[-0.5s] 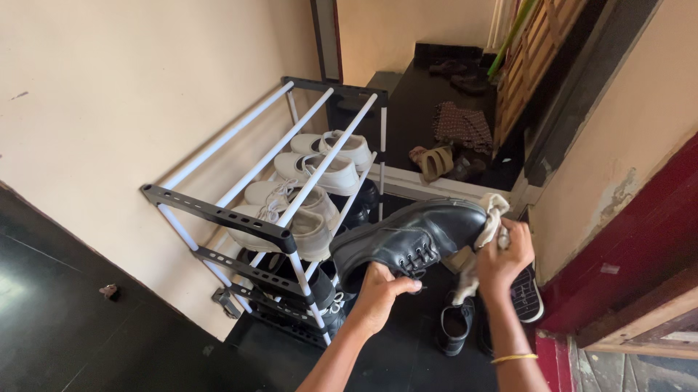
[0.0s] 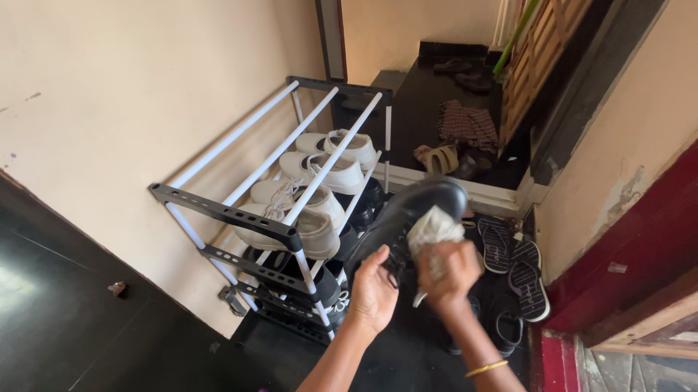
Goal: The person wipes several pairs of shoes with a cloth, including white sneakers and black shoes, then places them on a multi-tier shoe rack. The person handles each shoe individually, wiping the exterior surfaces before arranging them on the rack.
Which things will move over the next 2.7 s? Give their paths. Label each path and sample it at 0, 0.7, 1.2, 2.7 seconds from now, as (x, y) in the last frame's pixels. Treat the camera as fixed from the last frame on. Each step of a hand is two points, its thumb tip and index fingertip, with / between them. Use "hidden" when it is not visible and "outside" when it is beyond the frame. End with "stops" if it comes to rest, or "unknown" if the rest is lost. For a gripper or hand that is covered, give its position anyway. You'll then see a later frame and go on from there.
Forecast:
black leather lace-up shoe: (404, 231) (422, 240) (379, 215) (363, 200)
off-white wiping cloth: (434, 234) (490, 213) (410, 272) (397, 304)
left hand: (383, 247)/(384, 250) (389, 251)/(408, 245) (337, 237)/(365, 223) (325, 229)/(362, 219)
right hand: (429, 247)/(434, 247) (491, 211)/(498, 215) (397, 284)/(402, 277) (414, 272)/(410, 278)

